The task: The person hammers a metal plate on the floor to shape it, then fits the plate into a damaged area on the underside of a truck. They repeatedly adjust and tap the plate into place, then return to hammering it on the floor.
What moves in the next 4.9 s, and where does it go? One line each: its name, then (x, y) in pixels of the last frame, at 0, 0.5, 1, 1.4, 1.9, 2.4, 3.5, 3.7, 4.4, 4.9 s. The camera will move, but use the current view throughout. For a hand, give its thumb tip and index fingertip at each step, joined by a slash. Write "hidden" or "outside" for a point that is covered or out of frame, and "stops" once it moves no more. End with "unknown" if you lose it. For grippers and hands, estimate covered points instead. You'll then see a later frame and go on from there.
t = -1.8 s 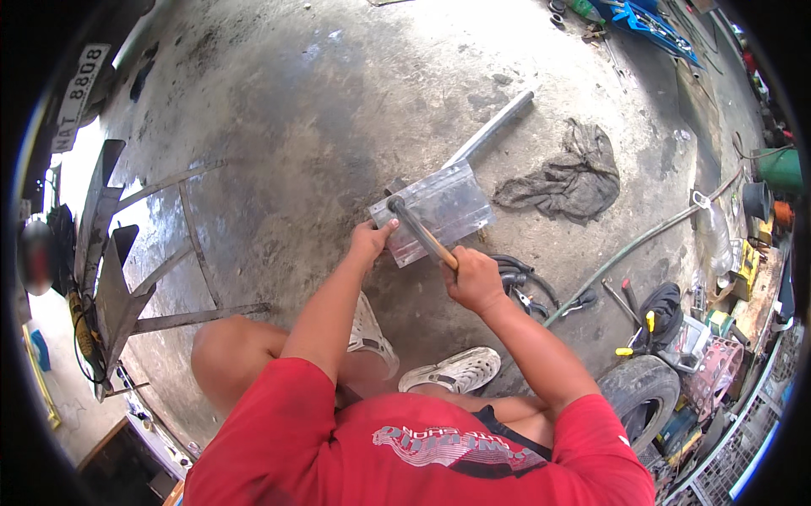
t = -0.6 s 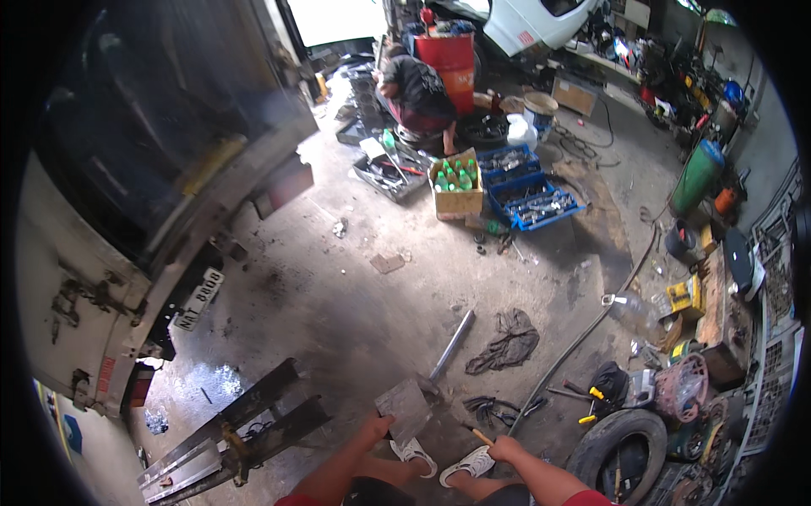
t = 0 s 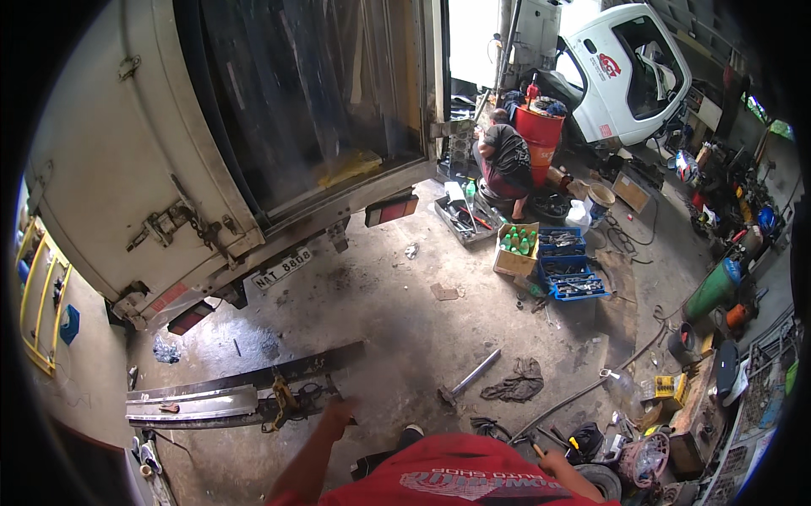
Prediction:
rectangular metal plate: (365, 377) (375, 357) (399, 317) (366, 296) (325, 246) (327, 230) (399, 165) (402, 161) (399, 170) (367, 171)
wooden-handled hammer: (535, 447) (551, 419) (565, 392) (505, 309) (420, 236) (366, 153) (372, 165) stops
left hand: (359, 394)/(357, 394) (349, 353)/(358, 353) (349, 311)/(368, 311) (319, 292)/(334, 299) (284, 237)/(303, 251) (283, 230)/(294, 242) (393, 162)/(390, 158) (396, 160)/(398, 157) (396, 161)/(388, 156) (371, 203)/(386, 168)
right hand: (542, 464)/(544, 459) (537, 472)/(538, 472) (574, 400)/(576, 402) (518, 319)/(517, 315) (438, 242)/(436, 241) (369, 164)/(370, 156) (418, 148)/(406, 160) (424, 142)/(411, 153) (420, 152)/(407, 165) (378, 157)/(369, 161)

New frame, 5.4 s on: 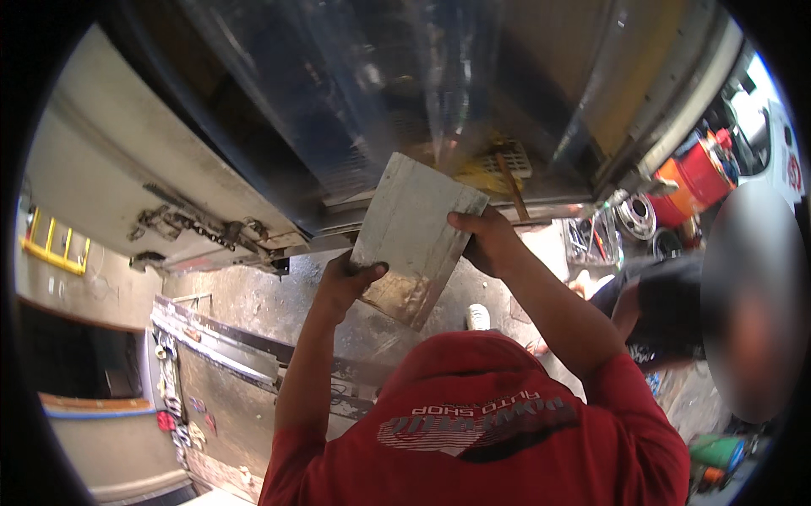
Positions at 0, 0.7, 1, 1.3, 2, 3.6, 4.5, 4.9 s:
rectangular metal plate: (416, 240) (390, 332) (404, 354) (408, 358) (338, 350) (310, 327) (358, 355) (414, 312)
left hand: (382, 268)/(370, 252) (388, 360)/(367, 365) (417, 379)/(406, 389) (416, 383)/(408, 395) (332, 389)/(329, 380) (319, 360)/(293, 358) (337, 414)/(337, 416) (472, 471)/(479, 477)
right hand: (451, 216)/(438, 195) (416, 316)/(392, 277) (427, 337)/(403, 308) (430, 345)/(412, 313) (361, 335)/(351, 311) (330, 307)/(328, 286) (364, 314)/(364, 313) (410, 300)/(407, 296)

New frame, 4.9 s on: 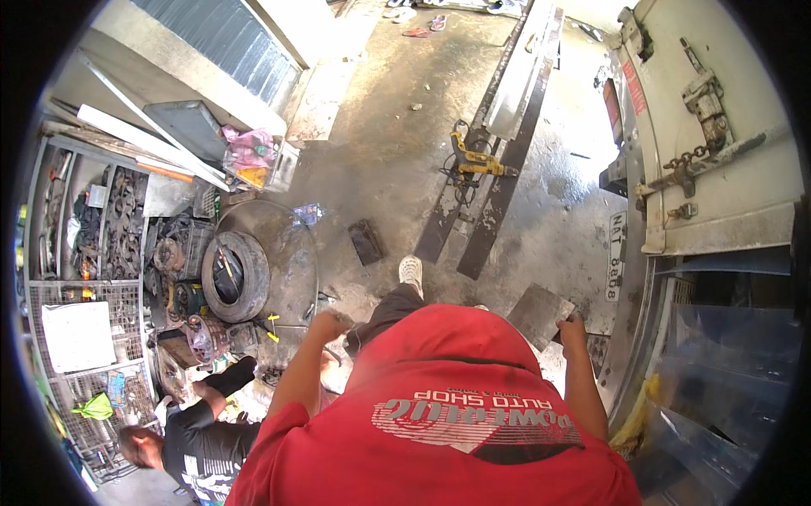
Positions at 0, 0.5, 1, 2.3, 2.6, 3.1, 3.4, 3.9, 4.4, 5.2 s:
rectangular metal plate: (540, 316) (507, 241) (469, 309) (501, 189) (516, 161) (475, 127) (489, 103) (616, 78) (642, 60) (647, 53)
long metal door hinge strap: hidden hidden (625, 21) (625, 21) (625, 21) (627, 30) (619, 28) (608, 2) stops
left hand: (347, 327)/(335, 329) (309, 244)/(305, 244) (318, 188)/(318, 186) (427, 32)/(432, 32) (477, 21)/(485, 21) (608, 38)/(635, 39) (611, 37)/(633, 43) (589, 0)/outside (604, 44)/(630, 51) (613, 47)/(638, 47)
right hand: (554, 318)/(556, 313) (524, 270)/(525, 266) (485, 321)/(489, 324) (504, 217)/(503, 227) (521, 184)/(515, 194) (437, 134)/(440, 137) (460, 110)/(462, 114) (622, 93)/(626, 111) (657, 84)/(658, 92) (626, 52)/(654, 60)

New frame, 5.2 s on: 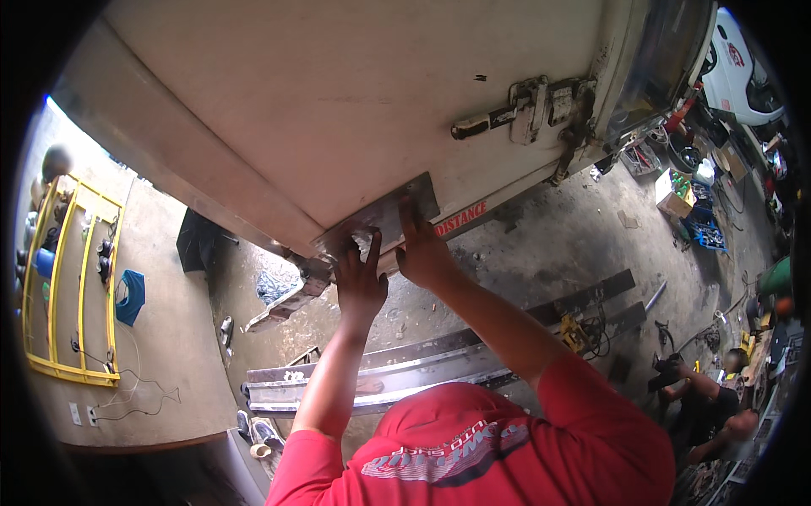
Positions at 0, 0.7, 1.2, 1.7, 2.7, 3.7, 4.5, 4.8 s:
left hand: (382, 275)/(372, 234) (360, 262)/(363, 229) (345, 279)/(342, 259) (368, 252)/(365, 247) (353, 226)/(357, 224) (368, 229)/(379, 237) (372, 230)/(369, 229) (375, 238)/(382, 241)
right hand: (401, 249)/(410, 198) (393, 253)/(414, 202) (391, 212)/(400, 205) (395, 209)/(397, 214) (386, 210)/(424, 201) (420, 211)/(428, 188) (396, 216)/(399, 212) (389, 220)/(400, 217)

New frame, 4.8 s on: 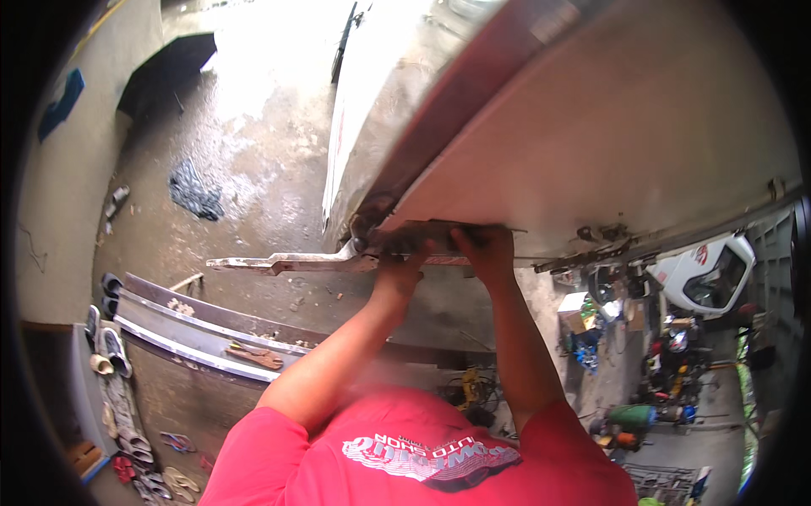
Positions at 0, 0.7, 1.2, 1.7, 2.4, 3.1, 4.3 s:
rectangular metal plate: (444, 237) (439, 226) (442, 228) (437, 223) (415, 220) (425, 224) (414, 222)
left hand: (430, 243)/(413, 240) (412, 212)/(406, 220) (417, 208)/(405, 202) (416, 213)/(405, 204) (402, 204)/(386, 199) (423, 208)/(403, 200) (397, 202)/(379, 186)
right hand: (453, 234)/(458, 236) (447, 255)/(460, 240) (443, 278)/(481, 243) (437, 268)/(479, 231) (403, 301)/(438, 263) (411, 299)/(444, 261) (438, 249)/(449, 241)

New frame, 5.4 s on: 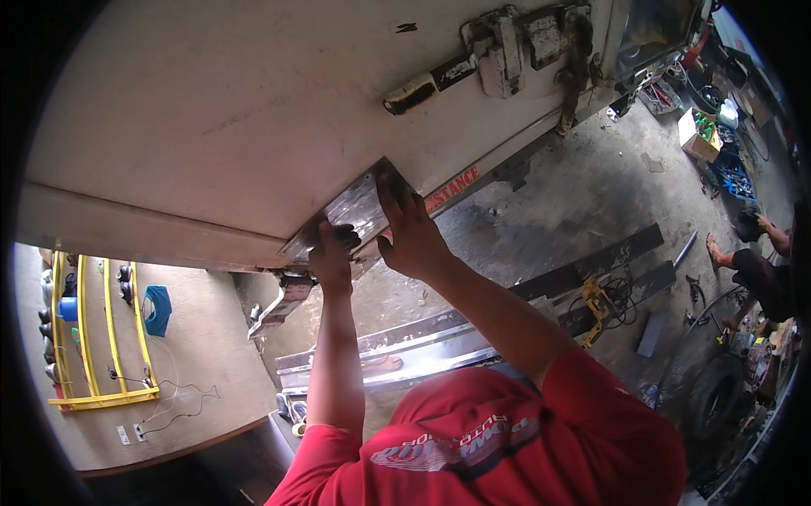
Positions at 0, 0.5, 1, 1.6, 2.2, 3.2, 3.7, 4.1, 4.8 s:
rectangular metal plate: (351, 213) (352, 215) (354, 222) (351, 227) (340, 210) (435, 333) (448, 340) (460, 340) (440, 299)
left hand: (323, 222)/(345, 224) (323, 223)/(352, 225) (332, 228)/(356, 229) (315, 230)/(340, 227) (300, 215)/(329, 214) (427, 312)/(424, 308) (442, 311)/(432, 324) (444, 330)/(440, 330) (444, 359)/(450, 330)
right hand: (383, 237)/(387, 176) (386, 248)/(392, 180) (393, 250)/(403, 177) (385, 256)/(397, 195) (384, 200)/(395, 193) (468, 337)/(477, 330) (481, 351)/(493, 346) (481, 353)/(485, 357) (483, 320)/(465, 293)

